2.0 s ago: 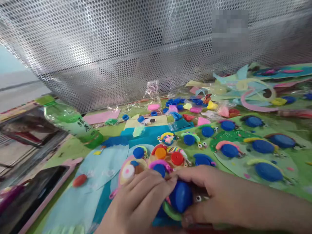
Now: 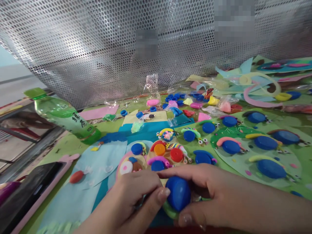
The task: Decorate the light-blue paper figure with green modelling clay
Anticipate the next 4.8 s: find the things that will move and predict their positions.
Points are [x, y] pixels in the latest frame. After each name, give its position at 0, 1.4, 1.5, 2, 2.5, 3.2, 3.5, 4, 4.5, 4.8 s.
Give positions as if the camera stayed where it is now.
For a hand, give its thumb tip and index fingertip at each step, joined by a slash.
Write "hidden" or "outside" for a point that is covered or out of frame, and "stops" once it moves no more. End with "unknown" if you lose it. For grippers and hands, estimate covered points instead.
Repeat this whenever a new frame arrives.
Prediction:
blue bottle cap: [178, 193] [173, 178] [174, 178] [174, 179] [172, 194] [175, 198] [175, 189] [174, 186] [168, 198] [166, 197]
light green clay strip: [169, 210] [169, 193] [168, 192] [166, 192] [164, 209] [174, 219] [171, 207] [166, 202] hidden hidden
left hand: [166, 189]/[154, 210] [168, 178]/[159, 200] [167, 181]/[159, 200] [182, 212]/[165, 194] [180, 231]/[152, 196] [170, 213]/[154, 208] [163, 199]/[155, 212] [165, 194]/[157, 193] [166, 194]/[157, 201] [165, 196]/[158, 197]

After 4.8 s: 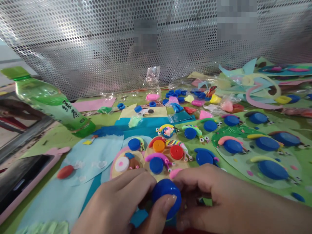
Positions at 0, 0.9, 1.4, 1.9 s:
light green clay strip: hidden [167, 215] [167, 212] [173, 213]
left hand: [168, 197]/[158, 198] [158, 186]/[148, 205] [163, 185]/[150, 205] [169, 188]/[156, 207]
right hand: [177, 230]/[161, 217] [176, 216]/[174, 212] [178, 208]/[184, 208] [178, 210]/[170, 175]

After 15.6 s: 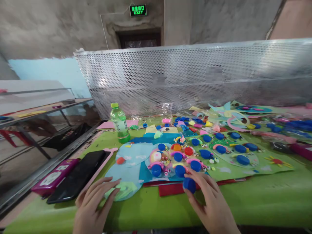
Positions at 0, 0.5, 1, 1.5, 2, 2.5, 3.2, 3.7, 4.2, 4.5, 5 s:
blue bottle cap: [189, 185] [187, 185] [187, 188] [164, 154] [137, 164] stops
light green clay strip: [106, 188] [104, 188] [103, 187] [122, 181] [123, 182] [109, 189] [113, 176] [114, 189] [114, 187] stops
left hand: [118, 191]/[119, 184] [119, 189]/[117, 186] [104, 190]/[104, 185] [120, 183]/[122, 178] [124, 183]/[124, 180] [119, 182]/[118, 177] [119, 176]/[123, 166] [126, 185]/[126, 178] [128, 189]/[132, 176] [126, 205]/[130, 180] [129, 208]/[131, 180]
right hand: [188, 188]/[187, 171] [187, 190]/[184, 177] [186, 194]/[180, 179] [163, 157]/[157, 153] [131, 180]/[134, 172] [131, 180]/[135, 182] [141, 179]/[140, 183] [134, 180]/[131, 183] [140, 183]/[134, 185] [141, 187]/[135, 188] [142, 186]/[137, 188]

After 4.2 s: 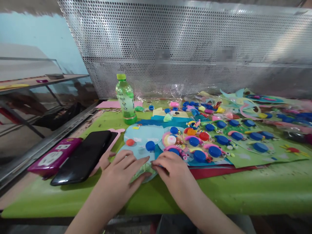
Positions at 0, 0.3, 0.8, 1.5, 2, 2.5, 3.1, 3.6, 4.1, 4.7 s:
light green clay strip: [129, 170] [128, 169] [128, 168] [123, 170] [123, 171] [123, 171] [124, 171] [113, 180] [81, 191] [123, 176]
left hand: [145, 171]/[148, 158] [143, 187]/[146, 162] [147, 190]/[147, 162] [138, 195]/[140, 166] [137, 194]/[139, 166] [138, 196]/[138, 166] [138, 195]/[139, 166] [126, 189]/[116, 165] [77, 213]/[72, 189] [118, 180]/[99, 155]
right hand: [156, 166]/[150, 168] [156, 169]/[150, 170] [158, 168]/[152, 170] [151, 176]/[149, 164] [153, 195]/[157, 170] [150, 195]/[147, 157] [155, 229]/[159, 169] [146, 205]/[157, 156] [128, 215]/[137, 161] [126, 220]/[135, 163]

